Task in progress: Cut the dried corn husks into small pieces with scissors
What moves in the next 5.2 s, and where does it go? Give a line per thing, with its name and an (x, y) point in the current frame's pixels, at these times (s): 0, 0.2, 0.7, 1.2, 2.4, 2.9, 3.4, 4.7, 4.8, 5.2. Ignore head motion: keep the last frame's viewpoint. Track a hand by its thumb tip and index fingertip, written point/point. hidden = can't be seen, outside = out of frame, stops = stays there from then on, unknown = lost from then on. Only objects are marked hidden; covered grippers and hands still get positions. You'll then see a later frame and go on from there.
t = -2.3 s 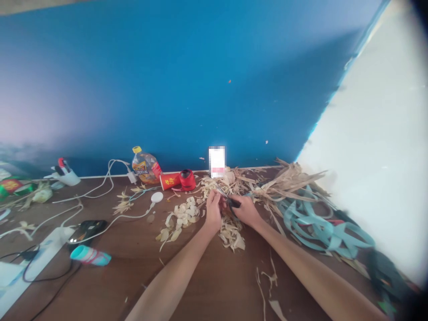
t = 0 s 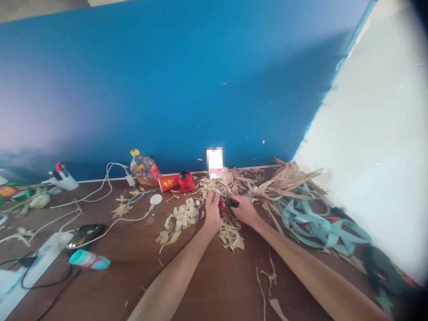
black-handled scissors: (229, 202) (228, 201) (228, 202) (228, 201) (236, 195) (232, 198) (228, 199) stops
left hand: (220, 193)/(219, 199) (221, 193)/(220, 199) (221, 193)/(220, 199) (220, 193)/(220, 199) (227, 196)/(229, 199) (225, 195)/(226, 198) (219, 193)/(220, 199) stops
right hand: (231, 206)/(226, 205) (231, 206)/(227, 206) (230, 206)/(228, 208) (232, 206)/(227, 208) (234, 199)/(233, 185) (231, 203)/(225, 194) (231, 205)/(226, 199) stops

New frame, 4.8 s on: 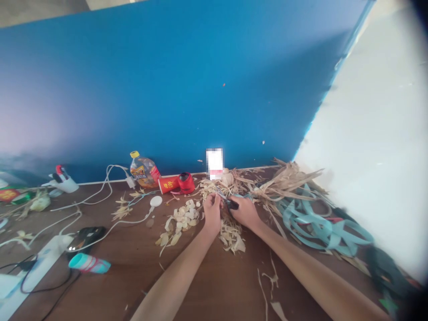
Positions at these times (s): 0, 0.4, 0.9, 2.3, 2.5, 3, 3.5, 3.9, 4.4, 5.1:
black-handled scissors: (228, 202) (227, 203) (227, 202) (228, 203) (228, 203) (240, 194) (243, 194) (244, 192) (236, 195) (233, 195)
small dried corn husk piece: (216, 195) (214, 195) (215, 195) (216, 195) (216, 195) (210, 183) hidden hidden hidden hidden
pale dried corn husk strip: hidden hidden hidden hidden hidden hidden hidden (224, 177) (212, 180) (219, 186)
left hand: (219, 195)/(220, 199) (218, 195)/(218, 199) (219, 194)/(219, 199) (218, 194)/(220, 200) (218, 194)/(219, 200) (214, 185)/(212, 181) (217, 183)/(213, 182) (224, 177)/(223, 178) (214, 181)/(212, 181) (222, 188)/(220, 189)
right hand: (232, 208)/(227, 202) (232, 209)/(226, 202) (234, 208)/(227, 202) (232, 207)/(227, 202) (233, 207)/(227, 203) (240, 199)/(237, 188) (243, 197)/(239, 190) (243, 196)/(240, 190) (233, 197)/(233, 192) (233, 202)/(230, 192)

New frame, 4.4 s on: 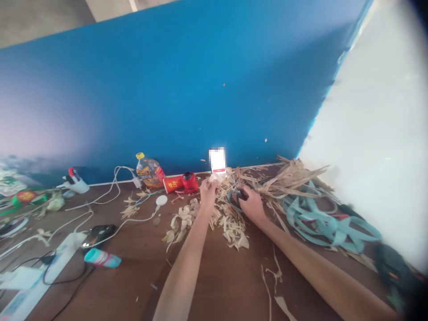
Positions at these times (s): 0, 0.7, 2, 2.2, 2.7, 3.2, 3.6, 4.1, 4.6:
pale dried corn husk strip: (215, 179) (222, 184) (220, 185) (220, 185) (222, 186) (221, 186) stops
left hand: (216, 179)/(214, 180) (224, 187)/(223, 188) (222, 186)/(222, 188) (221, 185)/(222, 188) (224, 188)/(222, 191) (222, 189)/(221, 188) (221, 186)/(219, 185) (222, 187)/(218, 178) (221, 186)/(221, 184)
right hand: (236, 196)/(236, 190) (236, 200)/(233, 190) (237, 202)/(230, 199) (237, 201)/(232, 196) (238, 200)/(234, 190) (236, 202)/(232, 194) (235, 202)/(232, 194) (235, 202)/(231, 194) (236, 202)/(230, 199)

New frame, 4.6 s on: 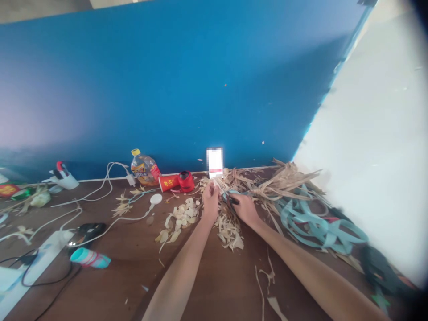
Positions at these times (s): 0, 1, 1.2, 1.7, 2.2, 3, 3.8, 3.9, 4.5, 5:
left hand: (218, 186)/(218, 184) (221, 187)/(220, 189) (221, 187)/(221, 190) (221, 186)/(223, 191) stops

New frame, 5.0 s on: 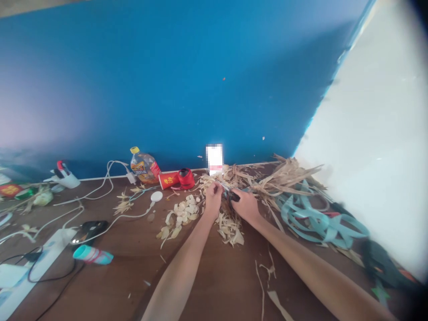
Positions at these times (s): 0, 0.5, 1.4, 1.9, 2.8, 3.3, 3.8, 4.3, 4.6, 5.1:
right hand: (234, 200)/(230, 193) (234, 199)/(230, 191) (236, 199)/(232, 190) (233, 202)/(228, 192) (236, 200)/(231, 188) (234, 203)/(229, 192) (234, 202)/(230, 192) (231, 205)/(228, 199) (237, 204)/(234, 202) (243, 194)/(236, 186)

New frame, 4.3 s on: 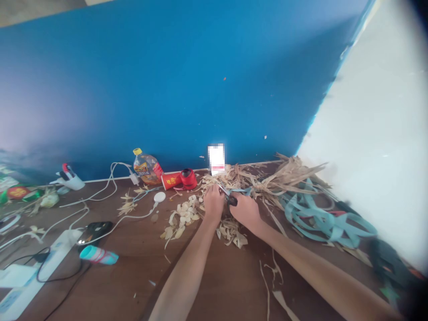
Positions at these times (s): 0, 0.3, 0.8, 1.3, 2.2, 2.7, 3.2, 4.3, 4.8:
black-handled scissors: (228, 197) (230, 195) (238, 186) (241, 182) (229, 191) (240, 181) (239, 184) (237, 186) (234, 191)
pale dried corn husk strip: (218, 185) (218, 184) (220, 181) (219, 180) (224, 186) (233, 187) (232, 185) (223, 179) (222, 180)
left hand: (219, 192)/(221, 191) (219, 191)/(220, 192) (224, 185)/(223, 188) (219, 185)/(220, 183) (228, 196)/(231, 193) (236, 195)/(233, 194) (230, 190)/(233, 192) (224, 178)/(225, 182) (224, 178)/(223, 184)
right hand: (234, 204)/(230, 199) (240, 204)/(237, 201) (246, 193)/(239, 186) (247, 189)/(241, 182) (240, 195)/(227, 187) (242, 188)/(236, 179) (239, 190)/(235, 181) (238, 192)/(234, 184) (237, 199)/(232, 189)

